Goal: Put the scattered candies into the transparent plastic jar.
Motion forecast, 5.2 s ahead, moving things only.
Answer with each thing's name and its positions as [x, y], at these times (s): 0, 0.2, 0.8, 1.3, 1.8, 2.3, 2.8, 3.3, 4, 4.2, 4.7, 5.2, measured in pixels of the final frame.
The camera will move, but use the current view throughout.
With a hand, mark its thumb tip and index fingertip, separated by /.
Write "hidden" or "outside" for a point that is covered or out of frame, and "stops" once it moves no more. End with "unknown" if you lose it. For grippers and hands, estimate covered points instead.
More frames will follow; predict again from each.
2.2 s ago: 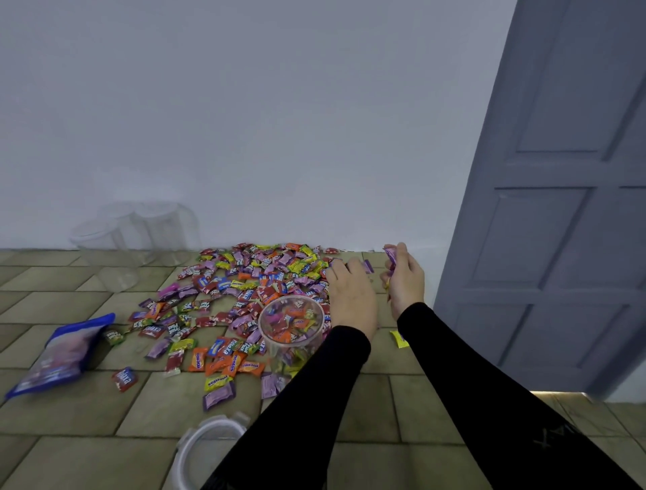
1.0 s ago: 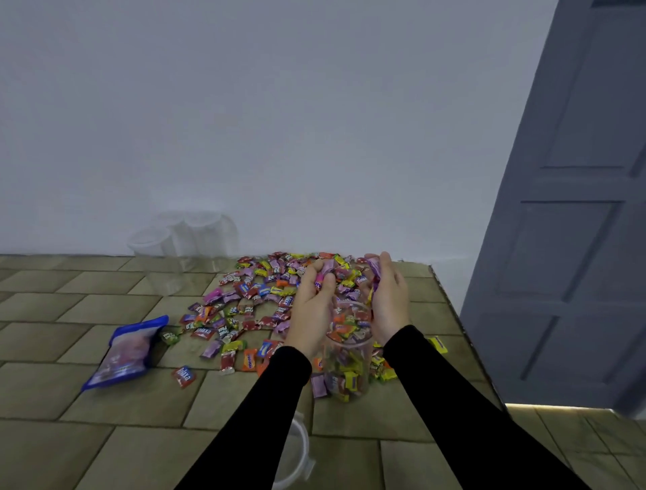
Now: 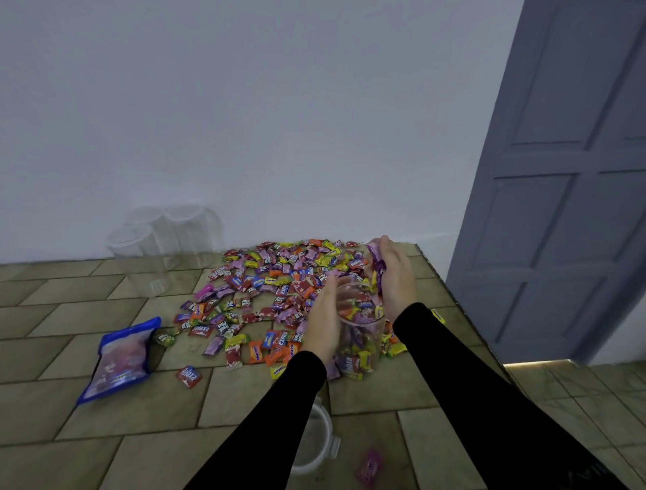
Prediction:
pink wrapped candy: [369, 467] [369, 467] [369, 467] [369, 467] [371, 471] [402, 374] [366, 323] hidden hidden hidden hidden hidden
handful of wrapped candies: [374, 261] [372, 265] [363, 288] hidden hidden hidden hidden hidden hidden hidden hidden hidden
handful of green and yellow candies: hidden hidden hidden hidden hidden hidden hidden hidden [187, 344] [188, 338] [200, 321] [212, 311]
handful of purple and pink candies: hidden hidden hidden hidden hidden hidden hidden hidden [224, 304] [216, 299] [204, 296] [215, 283]
left hand: [337, 268]/[358, 282] [327, 275]/[365, 290] [329, 275]/[362, 292] [331, 275]/[360, 290] [318, 290]/[355, 303] [316, 299]/[353, 310] [318, 296]/[353, 303] [293, 320]/[302, 332] [225, 341]/[188, 323] [237, 337]/[190, 313] [221, 312]/[187, 301] [229, 305]/[213, 307]
right hand: [383, 237]/[364, 249] [372, 242]/[358, 248] [361, 261]/[361, 264] [372, 255]/[374, 261] [366, 464]/[360, 433] [389, 373]/[393, 365] [358, 314]/[358, 302] [313, 306]/[307, 295] [218, 318]/[220, 308] [209, 313]/[210, 299] [194, 302]/[191, 285] [208, 284]/[217, 280]

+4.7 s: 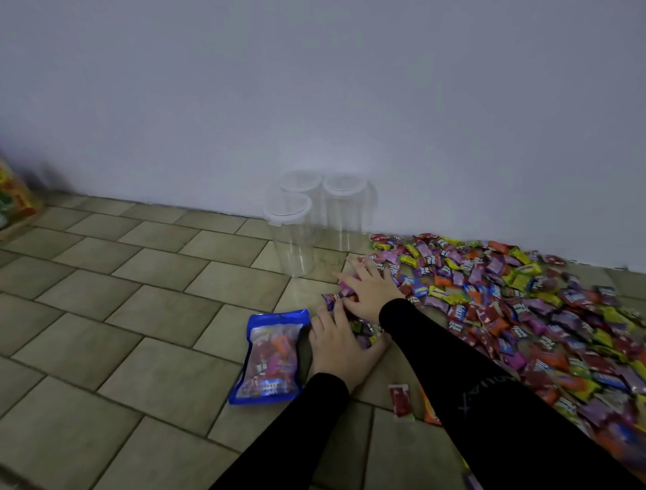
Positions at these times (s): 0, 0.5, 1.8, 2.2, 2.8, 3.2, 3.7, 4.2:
handful of green and yellow candies: [355, 331] [362, 316] [465, 256] [584, 295] outside outside outside hidden
handful of purple and pink candies: [351, 290] [363, 276] [540, 186] outside outside outside outside outside
left hand: [389, 333]/[336, 296] [385, 315]/[361, 308] [484, 239]/[472, 275] [632, 276]/[557, 260] outside/[645, 339] outside outside outside
right hand: [340, 296]/[337, 272] [356, 276]/[364, 271] [542, 180]/[516, 195] outside outside outside outside outside

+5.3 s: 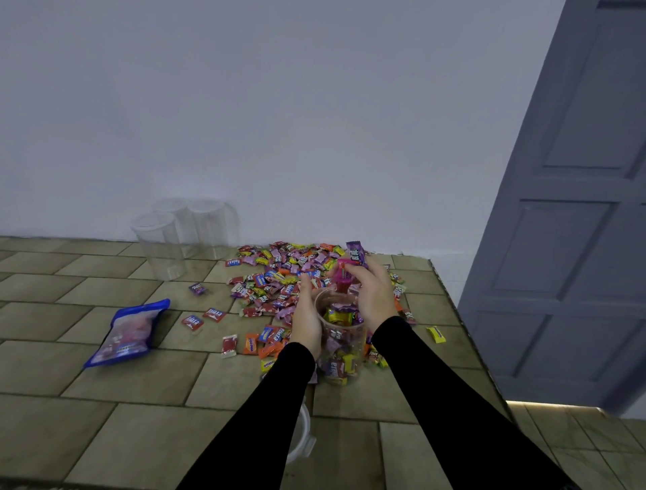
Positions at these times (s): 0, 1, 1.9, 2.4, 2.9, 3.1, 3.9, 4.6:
handful of purple and pink candies: [348, 266] [334, 304] hidden hidden hidden hidden hidden hidden
handful of mixed wrapped candies: hidden hidden hidden hidden [208, 294] [218, 288] [234, 272] [244, 276]
left hand: [307, 274]/[345, 290] [309, 273]/[341, 291] [304, 270]/[330, 282] [235, 304]/[215, 295] [237, 294]/[205, 280] [248, 287]/[219, 271] [249, 268]/[240, 266] [254, 273]/[249, 274]
right hand: [350, 263]/[333, 266] [331, 313]/[323, 299] [309, 271]/[307, 268] [241, 281]/[245, 288] [238, 276]/[243, 269] [242, 263]/[245, 255] [233, 253]/[248, 254] [245, 261]/[253, 257]

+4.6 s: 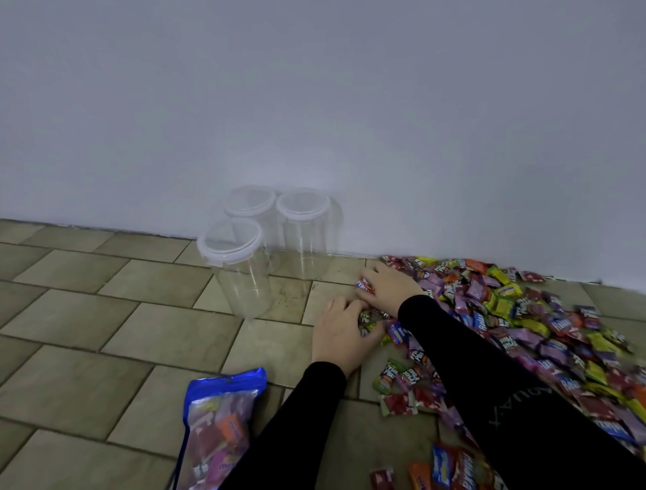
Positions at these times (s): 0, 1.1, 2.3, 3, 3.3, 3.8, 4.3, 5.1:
handful of mixed wrapped candies: [364, 320] [402, 310] outside outside outside hidden hidden hidden
handful of red and pink candies: [368, 286] [448, 251] outside outside outside outside outside outside
left hand: [384, 321]/[368, 314] [427, 299]/[418, 307] outside outside outside outside outside outside
right hand: [356, 288]/[363, 277] [446, 246]/[452, 242] outside outside outside outside outside outside

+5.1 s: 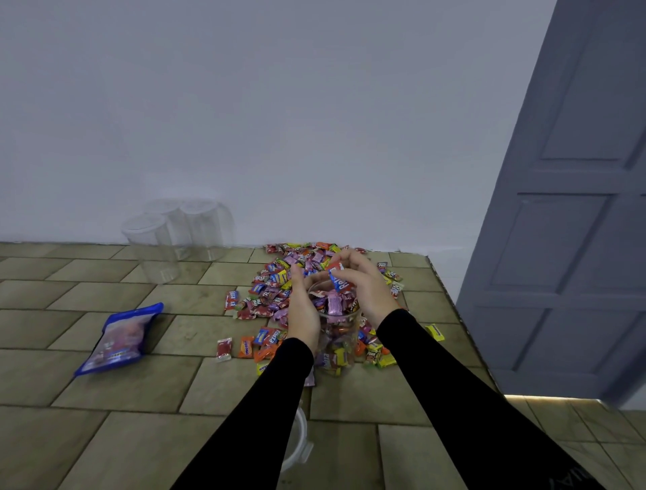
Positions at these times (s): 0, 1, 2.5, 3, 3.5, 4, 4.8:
handful of colorful wrapped candies: hidden hidden hidden [304, 327] [301, 319] [299, 313] [323, 257]
handful of yellow and orange candies: hidden hidden [391, 337] [390, 328] [384, 316] [382, 310] [367, 261]
left hand: [295, 263]/[334, 276] [297, 265]/[334, 276] [312, 316]/[316, 316] [326, 341]/[319, 305] unknown
right hand: [329, 271]/[328, 268] [332, 299]/[330, 302] [386, 322]/[404, 310] [369, 326]/[382, 308] [366, 313]/[375, 306] [363, 300]/[367, 307] [364, 234]/[352, 261]

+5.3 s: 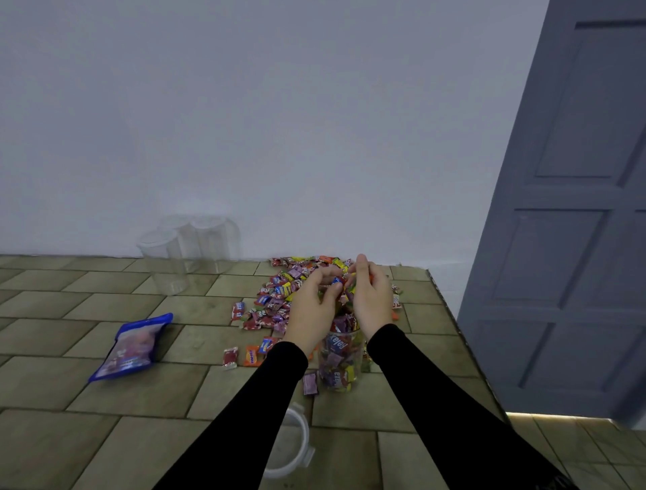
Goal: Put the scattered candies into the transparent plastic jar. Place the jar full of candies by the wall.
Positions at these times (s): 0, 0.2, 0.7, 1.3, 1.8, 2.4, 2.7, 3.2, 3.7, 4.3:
clear plastic jar of candies: [341, 349] [341, 349] [339, 343] [338, 342] [338, 341] [336, 339] [337, 341] [336, 341] [340, 336] [335, 331]
round clear jar lid: [282, 443] [282, 443] [282, 443] [282, 443] [282, 443] [282, 443] [282, 443] [282, 443] [282, 443] [274, 415]
handful of yellow and orange candies: [361, 277] [359, 278] [354, 287] [346, 312] hidden hidden hidden hidden hidden hidden
left hand: [335, 282]/[341, 271] [339, 280]/[346, 280] [360, 334]/[337, 289] [353, 340]/[335, 295] [355, 341]/[336, 296] [352, 342]/[336, 296] [345, 339]/[331, 295] [349, 337]/[333, 294] [292, 387]/[294, 379] [274, 381]/[283, 374]
right hand: [360, 254]/[347, 276] [361, 255]/[347, 277] [342, 265]/[337, 284] [338, 285]/[331, 293] [341, 313]/[324, 289] [333, 327]/[340, 281] [319, 326]/[311, 304] [329, 330]/[331, 287] [323, 344]/[367, 294] [317, 336]/[347, 300]

